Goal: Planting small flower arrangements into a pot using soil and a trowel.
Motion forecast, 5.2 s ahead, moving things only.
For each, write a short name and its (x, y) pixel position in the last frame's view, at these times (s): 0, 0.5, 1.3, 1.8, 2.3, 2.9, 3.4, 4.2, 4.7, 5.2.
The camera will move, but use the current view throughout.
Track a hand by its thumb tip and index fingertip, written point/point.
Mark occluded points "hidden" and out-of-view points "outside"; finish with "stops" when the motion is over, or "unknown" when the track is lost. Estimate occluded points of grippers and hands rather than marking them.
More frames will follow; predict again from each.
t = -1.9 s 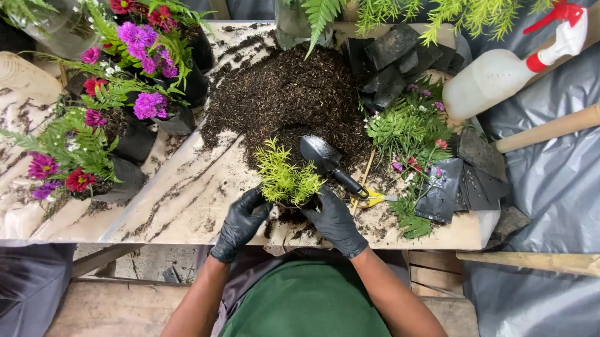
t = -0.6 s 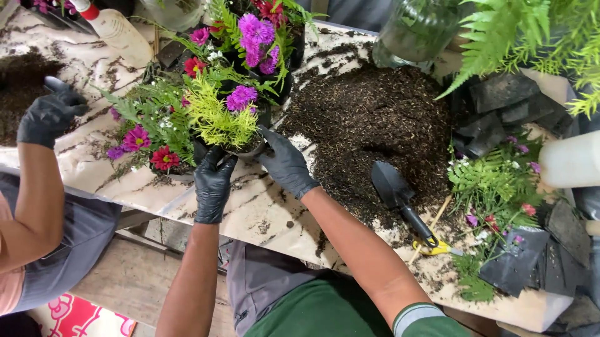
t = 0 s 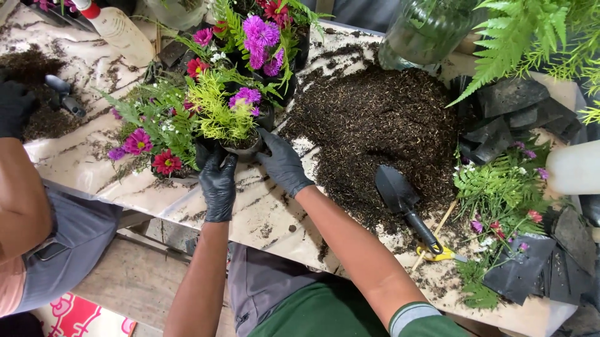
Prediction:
black hand trowel: (405, 204) (405, 204) (405, 204) (405, 204) (405, 204) (405, 204) (405, 204) (405, 204) (405, 202) (422, 224)
left hand: (238, 145)/(229, 140) (235, 147)/(228, 137) (246, 173)/(228, 161) (318, 190)/(314, 173) (321, 193)/(324, 177) (325, 189)/(325, 175) (361, 186)/(359, 166) (354, 196)/(351, 178) (348, 194)/(349, 176) (342, 192)/(339, 174)
right hand: (251, 154)/(253, 128) (248, 146)/(252, 130) (274, 204)/(277, 199) (399, 291)/(396, 280) (395, 298)/(398, 290) (400, 283)/(404, 277) (430, 285)/(439, 273) (415, 248)/(428, 238) (409, 231)/(419, 217) (439, 255)/(440, 239)

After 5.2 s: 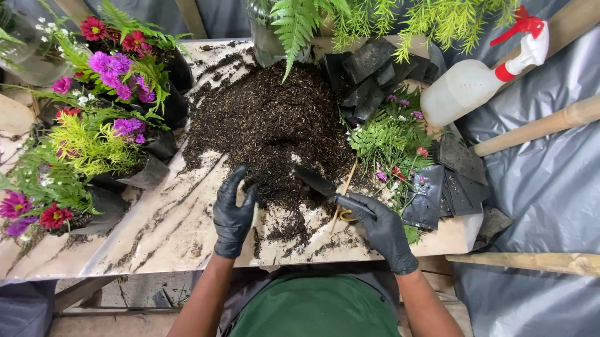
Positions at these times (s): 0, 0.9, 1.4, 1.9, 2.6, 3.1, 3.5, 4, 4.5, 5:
black hand trowel: (326, 189) (353, 188) (339, 185) (316, 230) (301, 161) (277, 190) (272, 194) (287, 165) (340, 183) (330, 218)
yellow-handled scissors: (347, 214) (364, 216) (366, 214) stops
left hand: (255, 186)/(245, 170) (351, 241)/(353, 223) (312, 227)/(318, 219) (234, 189)/(231, 178) (233, 189)/(229, 177) (228, 188)/(222, 177) (221, 188)/(218, 177) (219, 189)/(217, 178) (286, 209)/(287, 197) (283, 236)/(287, 227)
right hand: (352, 211)/(349, 197) (384, 214)/(374, 204) (363, 205)/(353, 201) (334, 252)/(332, 231) (321, 188)/(321, 169) (295, 207)/(290, 191) (293, 208)/(285, 190) (306, 189)/(306, 169) (356, 207)/(359, 187) (352, 234)/(348, 215)

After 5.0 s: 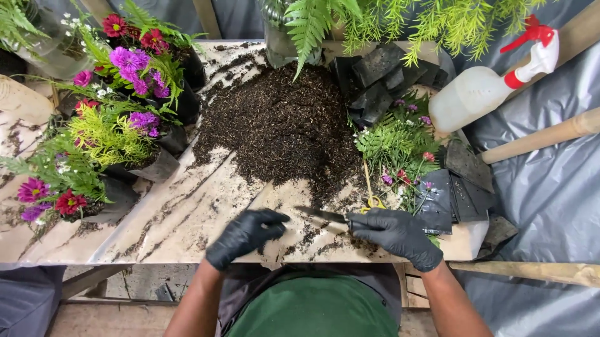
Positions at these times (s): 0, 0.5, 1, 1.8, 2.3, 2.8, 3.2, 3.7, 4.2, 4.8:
black hand trowel: (333, 217) (287, 186) (228, 173) (272, 156) (280, 199) (304, 177) (310, 202) (321, 190) (319, 200) (321, 199)
left hand: (286, 233)/(291, 224) (205, 185)/(201, 177) (184, 189)/(180, 178) (199, 190)/(193, 179) (201, 190)/(198, 179) (201, 189)/(198, 178) (218, 185)/(217, 174) (259, 174)/(257, 163) (258, 177)/(257, 164) (253, 174)/(252, 163)
right hand: (354, 234)/(351, 215) (305, 215)/(302, 198) (230, 195)/(231, 177) (284, 183)/(285, 162) (299, 216)/(292, 195) (325, 200)/(320, 188) (336, 229)/(331, 214) (340, 211)/(337, 197) (339, 226)/(336, 214) (354, 218)/(355, 205)

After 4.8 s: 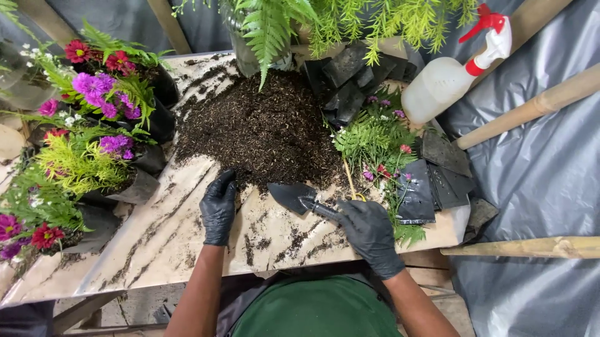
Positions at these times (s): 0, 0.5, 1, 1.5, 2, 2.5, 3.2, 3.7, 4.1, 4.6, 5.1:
small black plastic grow bag: hidden hidden hidden (348, 95) (348, 114) (286, 183) (260, 200) (261, 213) (260, 209) (260, 207) (255, 206)
left hand: (235, 184)/(233, 174) (236, 184)/(234, 173) (239, 187)/(236, 174) (239, 186)/(237, 174) (236, 185)/(234, 174) (289, 189)/(278, 158) (259, 202)/(254, 194) (247, 195)/(238, 196) (251, 202)/(244, 202) (256, 200)/(254, 199) (240, 205)/(239, 205)
right hand: (340, 217)/(340, 203) (398, 205)/(400, 195) (373, 144)/(376, 133) (340, 114)/(343, 112) (362, 114)/(362, 113) (294, 186)/(294, 185) (267, 217)/(265, 208) (273, 222)/(275, 211) (255, 251)/(256, 231) (269, 223)/(270, 211) (259, 236)/(264, 226)

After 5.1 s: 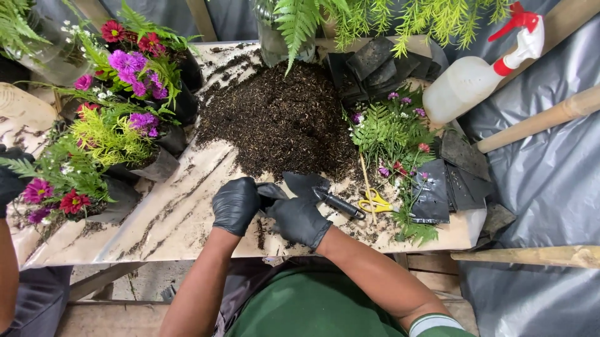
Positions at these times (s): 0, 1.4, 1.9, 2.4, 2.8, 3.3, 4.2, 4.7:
black hand trowel: (320, 193) (320, 193) (320, 193) (320, 193) (320, 193) (328, 195) (300, 166) (307, 157)
small black plastic grow bag: (270, 195) (275, 186) (274, 193) (271, 197) (262, 182) (263, 181) (267, 177) (274, 174)
left hand: (256, 193)/(255, 193) (271, 177)/(263, 176) (269, 184)/(266, 182) (278, 183)/(269, 180) (250, 180)/(245, 178) (250, 180)/(248, 188) (260, 174)/(251, 174) (269, 173)/(266, 178)
right hand: (272, 225)/(278, 215) (270, 203)/(270, 200) (269, 204)/(268, 199) (260, 197)/(259, 188) (334, 215)/(345, 191) (343, 218)/(347, 203) (318, 171)/(323, 165) (337, 173)/(336, 168)

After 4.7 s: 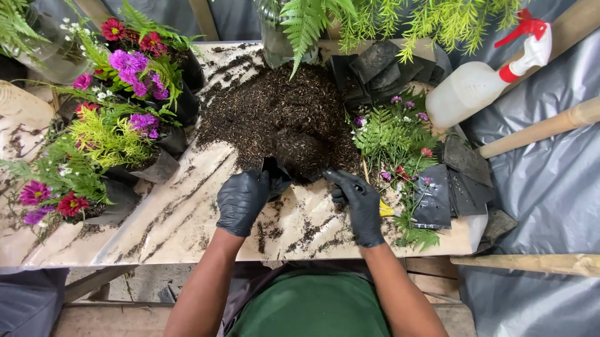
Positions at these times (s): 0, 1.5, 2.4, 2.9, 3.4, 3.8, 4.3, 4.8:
black hand trowel: (309, 163) (303, 179) (308, 177) (308, 177) (308, 177) (308, 177) (308, 177) (313, 181)
small black plastic grow bag: (275, 178) (270, 187) (272, 188) (274, 195) (277, 197) (284, 196) (277, 199) (278, 202)
left hand: (270, 178)/(267, 182) (262, 186)/(260, 184) (262, 183)/(261, 177) (266, 189)/(264, 183) (282, 195)/(274, 178) (276, 190)/(277, 187) (253, 173)/(273, 187) (269, 191)/(270, 190)
right hand: (339, 179)/(339, 173) (332, 190)/(333, 177) (286, 197)/(275, 190) (292, 191)/(293, 191) (284, 219)/(280, 210) (276, 222)/(284, 219) (305, 206)/(285, 207) (321, 204)/(329, 179)

